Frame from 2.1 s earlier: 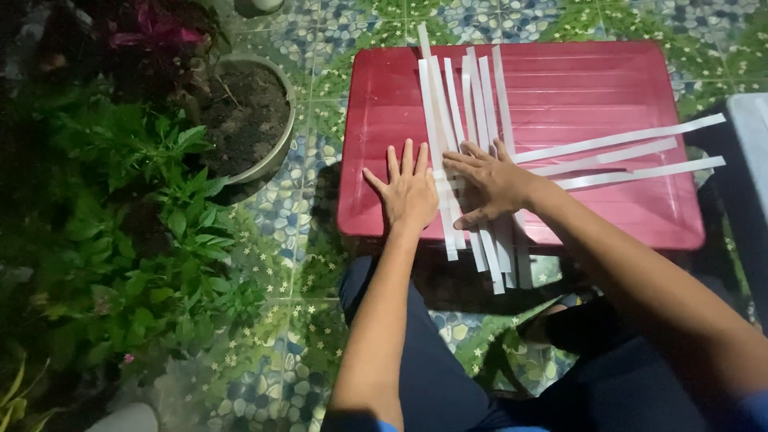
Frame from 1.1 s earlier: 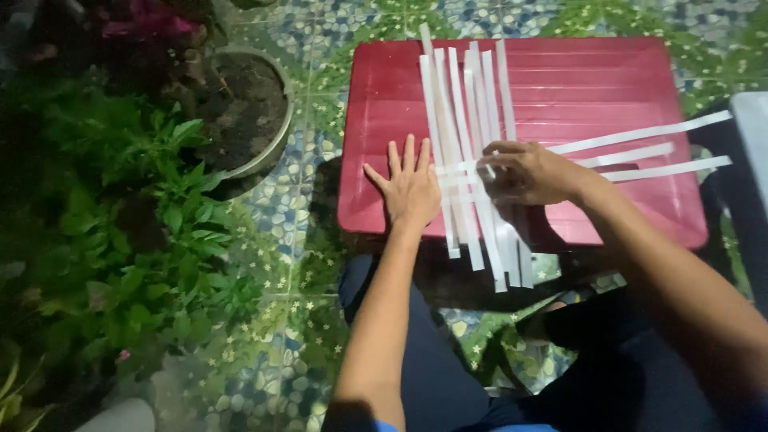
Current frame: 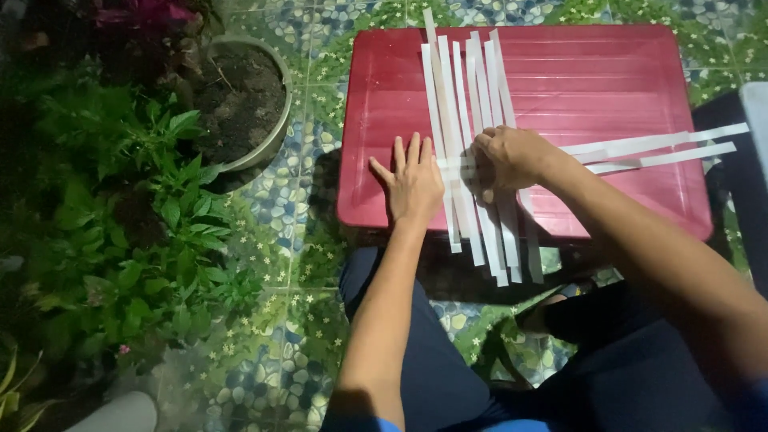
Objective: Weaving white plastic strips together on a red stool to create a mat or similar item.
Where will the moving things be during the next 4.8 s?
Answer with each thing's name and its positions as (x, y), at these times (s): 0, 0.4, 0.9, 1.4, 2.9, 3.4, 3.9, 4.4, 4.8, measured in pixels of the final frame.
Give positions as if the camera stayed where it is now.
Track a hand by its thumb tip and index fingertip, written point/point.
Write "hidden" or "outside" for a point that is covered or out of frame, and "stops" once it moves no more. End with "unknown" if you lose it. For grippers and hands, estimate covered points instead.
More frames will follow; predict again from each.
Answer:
left hand: (432, 162)/(428, 142) (439, 183)/(444, 165) (445, 209)/(446, 167) (440, 202)/(444, 172) (422, 198)/(439, 171) (423, 200)/(441, 171) (427, 190)/(441, 170) (429, 200)/(447, 169) (445, 190)/(445, 158)
right hand: (491, 192)/(483, 153) (498, 190)/(482, 155) (498, 190)/(483, 157) (487, 195)/(483, 160) (488, 191)/(481, 158) (485, 196)/(482, 158) (497, 191)/(490, 163) (545, 206)/(525, 148) (564, 223)/(542, 139)

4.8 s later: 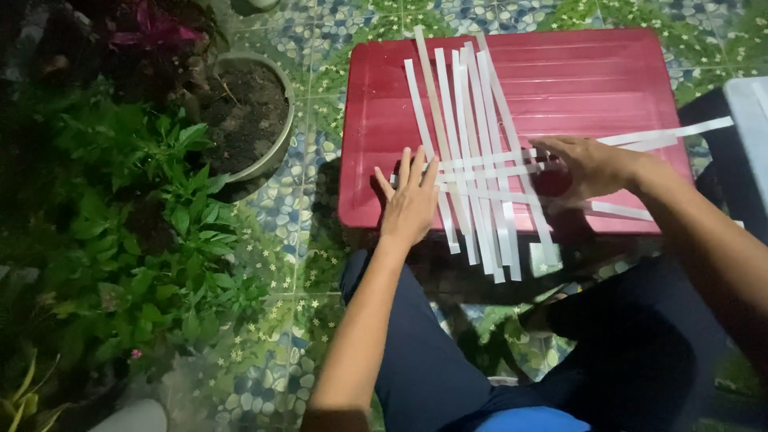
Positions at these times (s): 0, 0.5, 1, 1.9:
right hand: (551, 215)/(527, 137) (550, 200)/(532, 145) (537, 194)/(529, 157) (532, 197)/(523, 152)

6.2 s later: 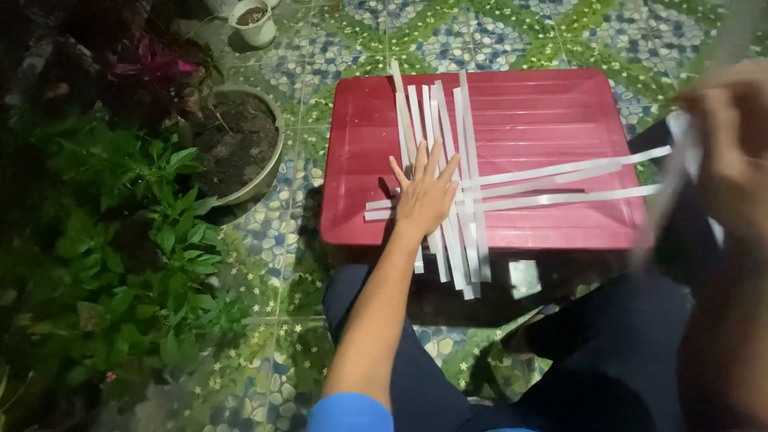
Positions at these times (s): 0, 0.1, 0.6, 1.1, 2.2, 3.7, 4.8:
single white plastic strip: hidden (599, 131) (567, 177) (567, 162) (535, 176) (547, 161) (521, 160)
left hand: (454, 184)/(458, 159) (458, 186)/(456, 160) (458, 191)/(456, 165) (454, 192)/(453, 164) (457, 188)/(452, 164) (439, 190)/(439, 162) (436, 191)/(430, 162)

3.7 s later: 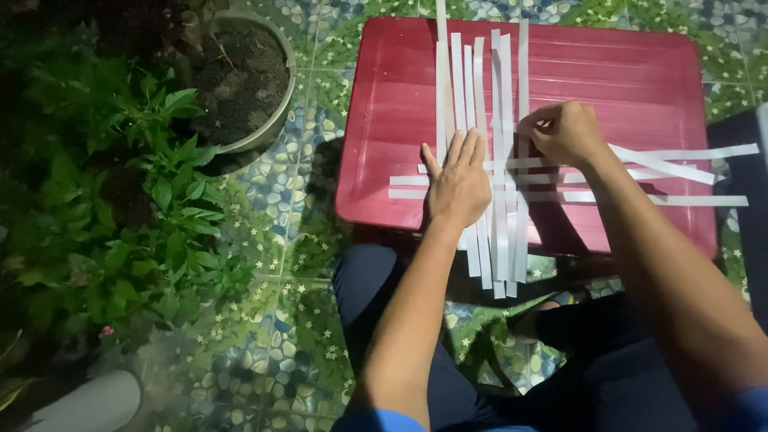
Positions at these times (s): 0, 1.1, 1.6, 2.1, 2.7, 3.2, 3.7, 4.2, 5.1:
single white plastic strip: (612, 150) (582, 147) (584, 150) (580, 156) (569, 138) (563, 137) (566, 137) (563, 139) (528, 139)
left hand: (479, 173)/(481, 138) (474, 174)/(471, 138) (480, 168)/(471, 138) (481, 167)/(471, 135) (482, 167)/(472, 133) (478, 167)/(461, 131) (475, 170)/(451, 137) (467, 168)/(448, 138) (457, 166)/(442, 134)
right hand: (526, 132)/(520, 124) (514, 143)/(507, 136) (528, 153)/(520, 135) (543, 182)/(523, 134) (549, 141)/(536, 135) (538, 148)/(526, 138) (541, 146)/(530, 135) (535, 144)/(525, 132) (438, 77)/(449, 30)

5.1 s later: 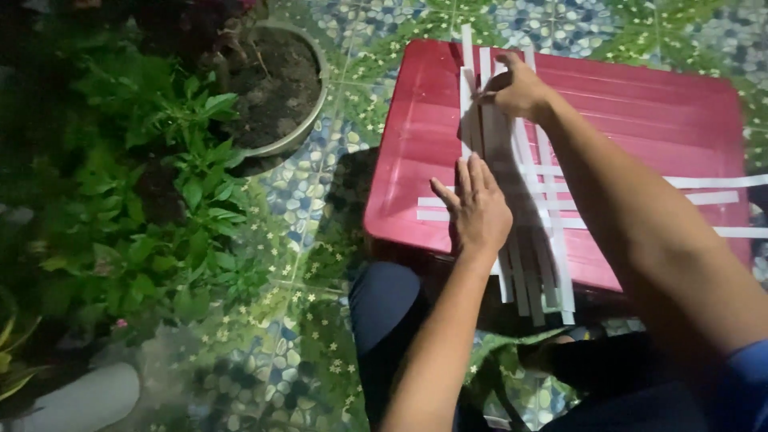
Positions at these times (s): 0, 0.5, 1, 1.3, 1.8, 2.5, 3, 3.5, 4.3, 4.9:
single white plastic strip: (571, 173) (571, 173) (571, 173) (571, 173) (590, 177) (592, 172) (581, 162) (578, 168) (579, 160) (574, 153)
right hand: (482, 103)/(497, 58) (507, 173)/(485, 139) (500, 173)/(486, 144) (507, 166)/(502, 141) (598, 175)/(596, 162) (600, 175)/(598, 176) (580, 161)/(581, 162) (584, 171)/(580, 167) (592, 162)/(580, 158) (589, 156)/(582, 151)

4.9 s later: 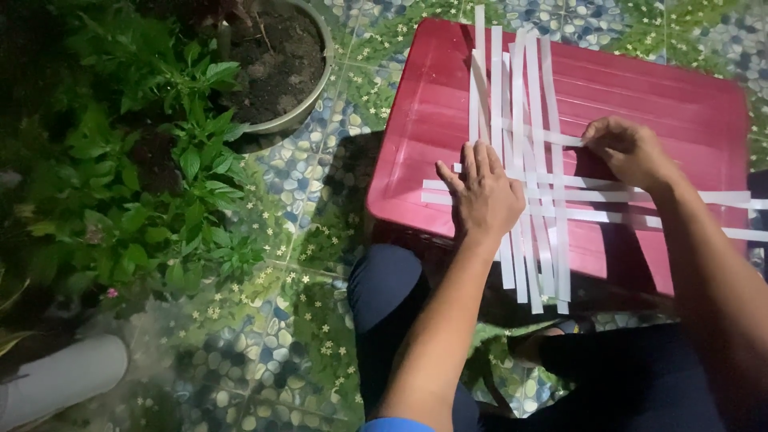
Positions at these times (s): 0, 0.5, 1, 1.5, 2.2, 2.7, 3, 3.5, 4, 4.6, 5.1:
single white plastic strip: (581, 143) (582, 141) (583, 136) (576, 125) (580, 122) (581, 138) stops
left hand: (512, 179)/(489, 145) (511, 179)/(491, 144) (511, 178)/(489, 143) (512, 179)/(489, 144) (504, 183)/(488, 148) (505, 187)/(488, 149) (505, 183)/(489, 148) (504, 185)/(488, 148) (500, 183)/(475, 151) (496, 181)/(473, 148) (501, 176)/(468, 148)
right hand: (594, 148)/(588, 142) (590, 142)/(583, 141) (599, 140)/(587, 134) (586, 123)/(581, 116) (507, 125)/(503, 119) (520, 121)/(520, 123) (498, 127)/(502, 125) (505, 136)/(504, 130) (498, 130)/(497, 121) (536, 123)/(536, 109) (613, 143)/(607, 139)

